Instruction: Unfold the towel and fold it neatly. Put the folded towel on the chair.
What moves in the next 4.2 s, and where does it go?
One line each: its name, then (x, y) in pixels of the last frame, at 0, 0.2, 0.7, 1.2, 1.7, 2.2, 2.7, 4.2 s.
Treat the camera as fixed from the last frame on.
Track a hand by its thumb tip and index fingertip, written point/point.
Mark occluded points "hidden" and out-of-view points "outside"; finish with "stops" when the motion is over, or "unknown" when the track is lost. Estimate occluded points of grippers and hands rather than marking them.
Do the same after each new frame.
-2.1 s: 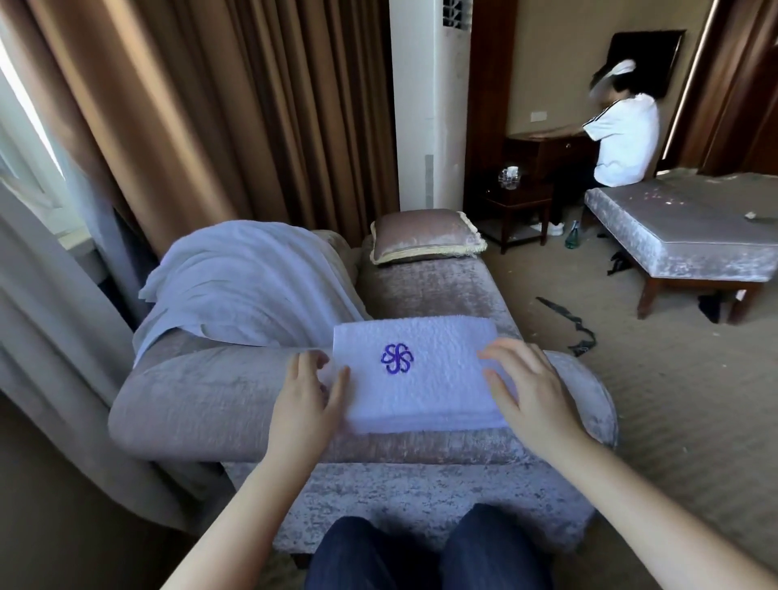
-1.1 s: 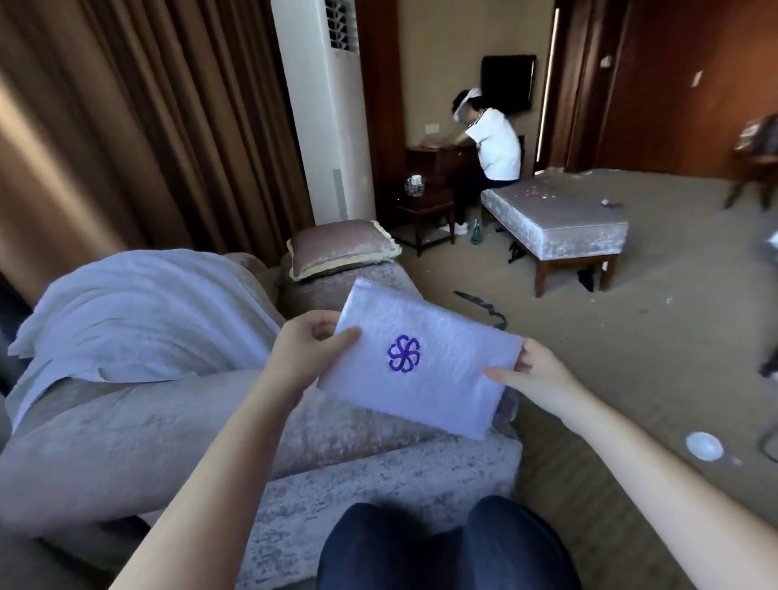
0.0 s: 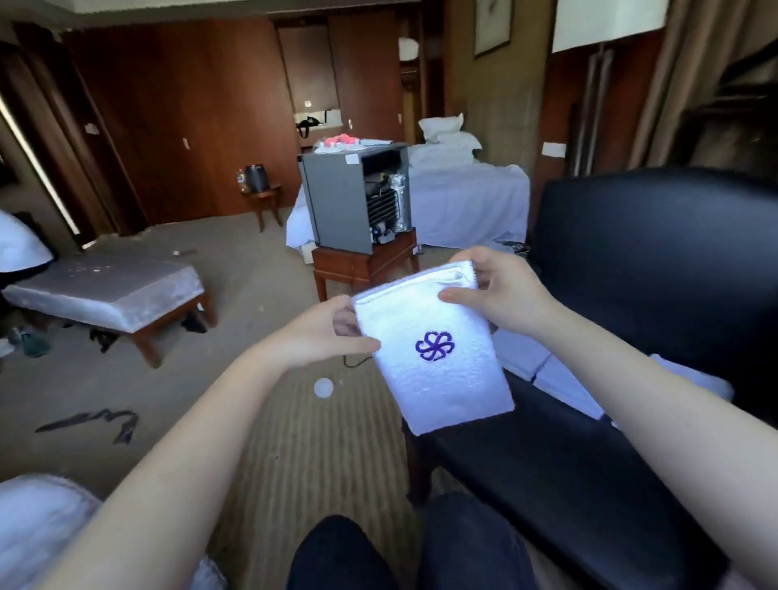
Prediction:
white towel with purple flower: (434, 349) (502, 334) (669, 359) (679, 393) (691, 405) (681, 405) (679, 407) (680, 412)
left hand: (377, 346)/(373, 314) (454, 373)/(446, 337) (600, 418)/(598, 397) (615, 400)/(616, 400) (644, 399)/(641, 405) (637, 398)/(632, 394) (636, 380)/(638, 392) (650, 368)/(651, 372)
right hand: (439, 295)/(446, 273) (524, 279)/(534, 259) (717, 290)/(735, 270) (743, 354)/(754, 353) (742, 364)/(751, 367) (731, 363)/(729, 360) (719, 366)/(712, 364) (729, 370)/(727, 364)

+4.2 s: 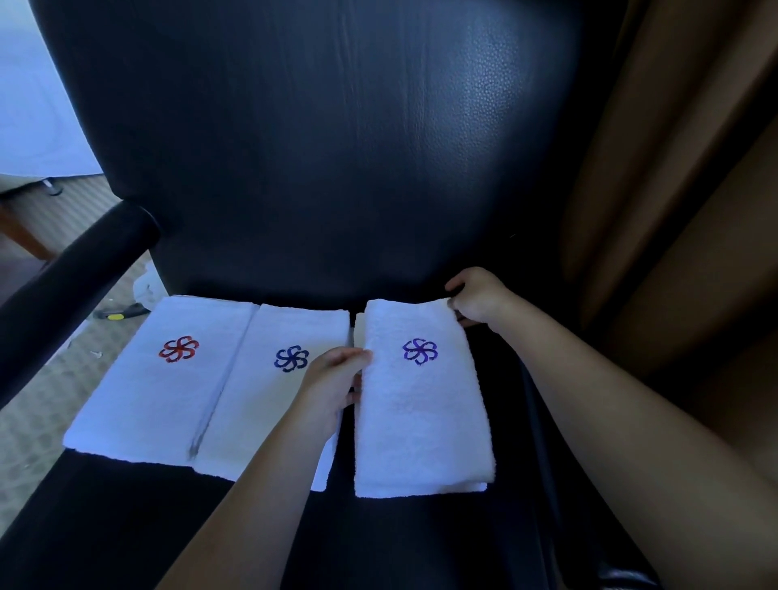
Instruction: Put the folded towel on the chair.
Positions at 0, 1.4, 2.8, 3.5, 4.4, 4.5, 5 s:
white towel with purple flower: (422, 393) (417, 396) outside outside stops
white towel with blue flower: (277, 387) (277, 387) (277, 387) (273, 413) outside outside outside
white towel with red flower: (162, 378) (162, 378) (162, 378) (162, 378) (162, 378) (162, 381) (129, 426)
left hand: (370, 355)/(373, 358) (383, 461)/(365, 453) outside (257, 474)/(251, 484) (102, 533)/(88, 501) (132, 507)/(134, 456) (94, 533)/(129, 506)
right hand: (457, 306)/(451, 292) (454, 316)/(442, 314) (471, 487)/(453, 466) (311, 424)/(312, 410) (229, 461)/(220, 445) (235, 441)/(225, 433) (239, 450)/(235, 446)

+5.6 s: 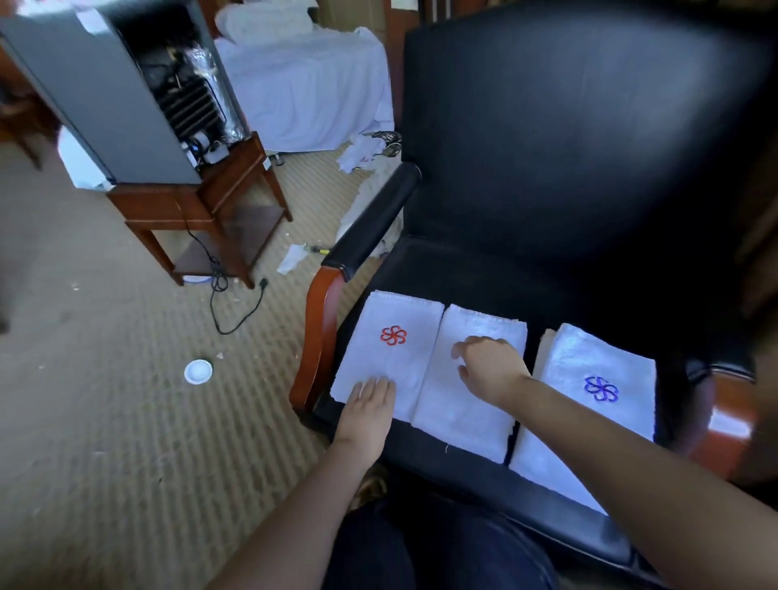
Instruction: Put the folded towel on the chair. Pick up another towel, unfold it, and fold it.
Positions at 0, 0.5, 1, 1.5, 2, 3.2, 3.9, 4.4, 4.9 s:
white towel with red flower: (388, 354) (375, 387) hidden hidden hidden hidden hidden hidden hidden
left hand: (370, 415)/(387, 375) (159, 426)/(162, 378) unknown
right hand: (464, 357)/(454, 350) (275, 341)/(276, 330) outside unknown

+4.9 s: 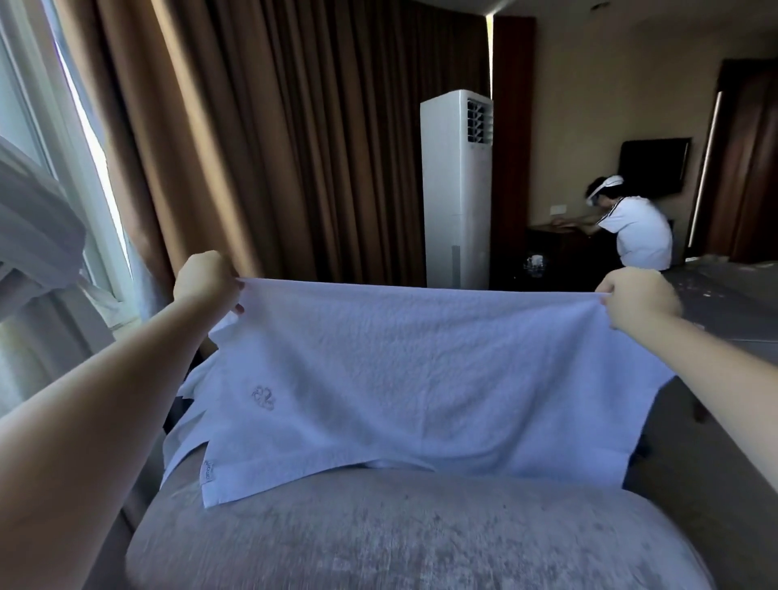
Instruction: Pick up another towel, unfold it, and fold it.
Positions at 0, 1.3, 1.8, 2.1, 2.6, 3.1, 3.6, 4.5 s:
white towel with faint embroidered emblem: (425, 380) (387, 491) (396, 509) (384, 550) (387, 552) (402, 569) (409, 583) (430, 504)
left hand: (223, 285)/(228, 293) (177, 320)/(158, 314) (262, 400)/(237, 364) (379, 471)/(372, 441) outside/(485, 585) outside outside (400, 435)/(391, 440)
right hand: (625, 306)/(610, 308) (600, 314)/(588, 308) (544, 385)/(539, 383) (563, 444)/(554, 427) outside outside outside (681, 502)/(728, 548)

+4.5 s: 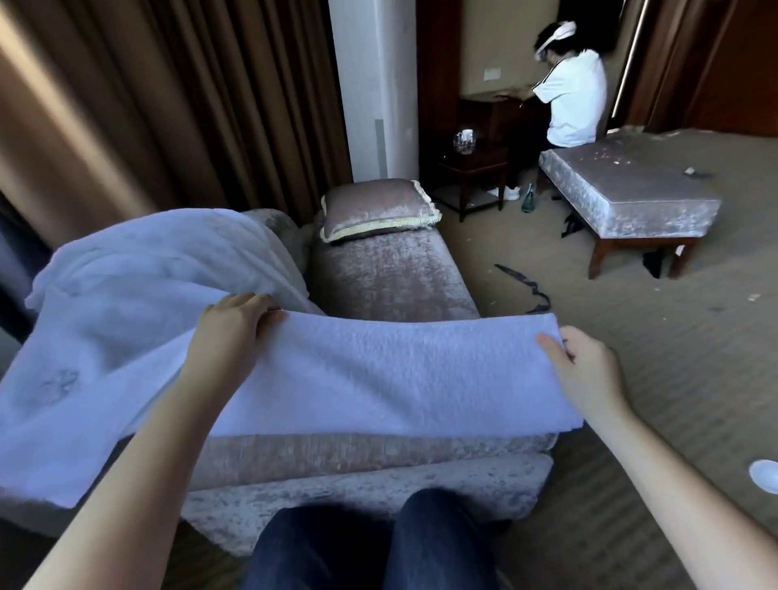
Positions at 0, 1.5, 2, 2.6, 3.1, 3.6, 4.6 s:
white towel with faint embroidered emblem: (292, 371) (307, 378) (303, 371) (288, 375) (192, 371) (153, 373) (194, 373)
left hand: (270, 311)/(267, 319) (293, 348)/(296, 347) (275, 322)/(279, 324) (31, 401)/(42, 381) outside outside outside
right hand: (539, 335)/(569, 365) (522, 332)/(511, 320) (531, 332)/(522, 336) (261, 382)/(245, 378) (104, 402)/(77, 401) (56, 303)/(84, 315) (154, 354)/(156, 352)

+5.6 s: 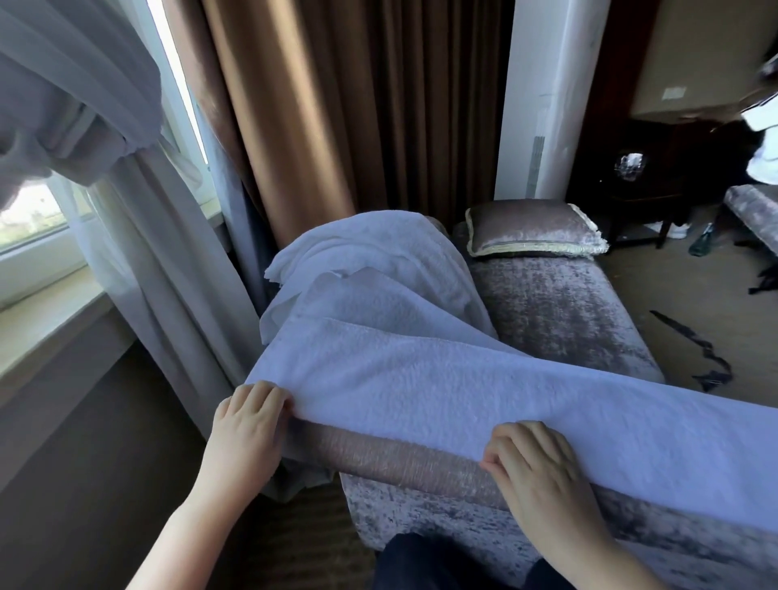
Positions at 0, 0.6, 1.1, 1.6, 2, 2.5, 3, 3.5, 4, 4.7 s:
white towel with faint embroidered emblem: (498, 408) (490, 386) (483, 370) (490, 381) (484, 387) (478, 392) (519, 407) (526, 409) (513, 410) (534, 413)
left hand: (276, 417)/(284, 410) (324, 303)/(319, 285) (333, 261)/(338, 252) (269, 350)/(265, 353) (262, 352)/(273, 361) (258, 360)/(270, 373) (473, 442)/(471, 430) (489, 448)/(486, 444) (609, 418)/(604, 398) (607, 376)/(591, 378)
right hand: (490, 456)/(495, 461) (490, 333)/(488, 345) (484, 305)/(489, 310) (405, 409)/(422, 408) (403, 419)/(421, 425) (416, 416)/(429, 422) (621, 456)/(621, 445) (702, 506)/(707, 524) outside outside

